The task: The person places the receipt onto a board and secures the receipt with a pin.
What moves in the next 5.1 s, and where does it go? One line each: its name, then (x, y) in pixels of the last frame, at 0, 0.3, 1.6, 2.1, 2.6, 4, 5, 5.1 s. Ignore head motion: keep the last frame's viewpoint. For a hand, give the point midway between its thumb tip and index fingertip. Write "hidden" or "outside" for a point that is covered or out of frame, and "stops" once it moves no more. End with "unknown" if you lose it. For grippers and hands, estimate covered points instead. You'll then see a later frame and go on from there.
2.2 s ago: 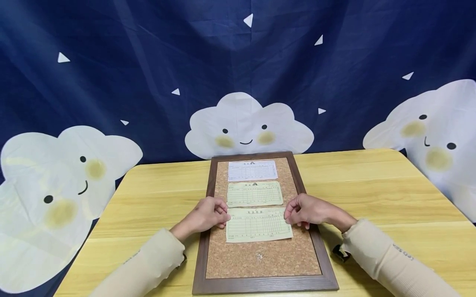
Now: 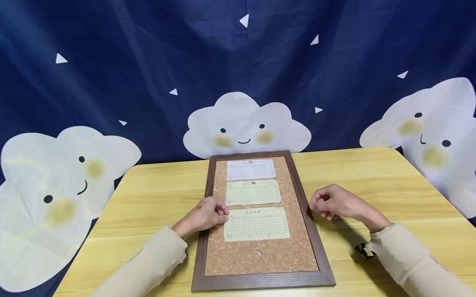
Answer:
right hand: (314, 210) (319, 210) (337, 210) (338, 208) (341, 208) (339, 221) stops

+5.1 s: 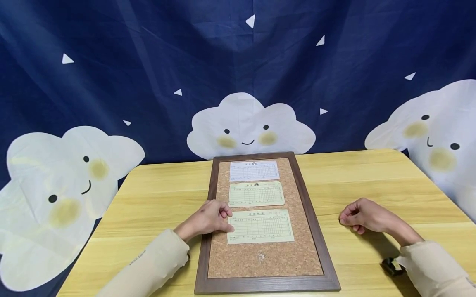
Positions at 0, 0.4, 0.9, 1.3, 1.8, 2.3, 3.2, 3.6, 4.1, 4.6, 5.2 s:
small metal push pin: (341, 222) (339, 218) (332, 212) (324, 208) (312, 207) (306, 205) (297, 202) (291, 202) (283, 203) (274, 203) (268, 204)
right hand: (342, 225) (340, 221) (334, 212) (323, 209) (312, 207) (306, 205) (297, 204) (290, 202) (282, 203) (274, 203) (268, 204)

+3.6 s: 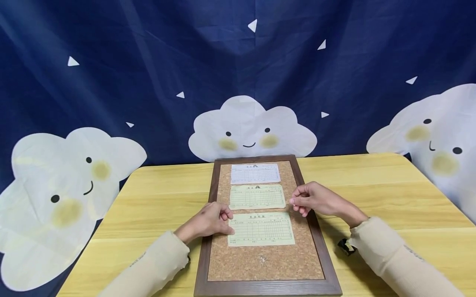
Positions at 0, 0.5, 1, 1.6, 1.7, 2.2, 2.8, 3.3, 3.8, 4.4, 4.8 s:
small metal push pin: (292, 205) (284, 205) (275, 206) (269, 206) (268, 206) (266, 207) (257, 208) (256, 209) stops
right hand: (291, 205) (283, 206) (275, 206) (268, 206) (268, 207) (265, 207) (257, 208) (254, 209) (253, 210) stops

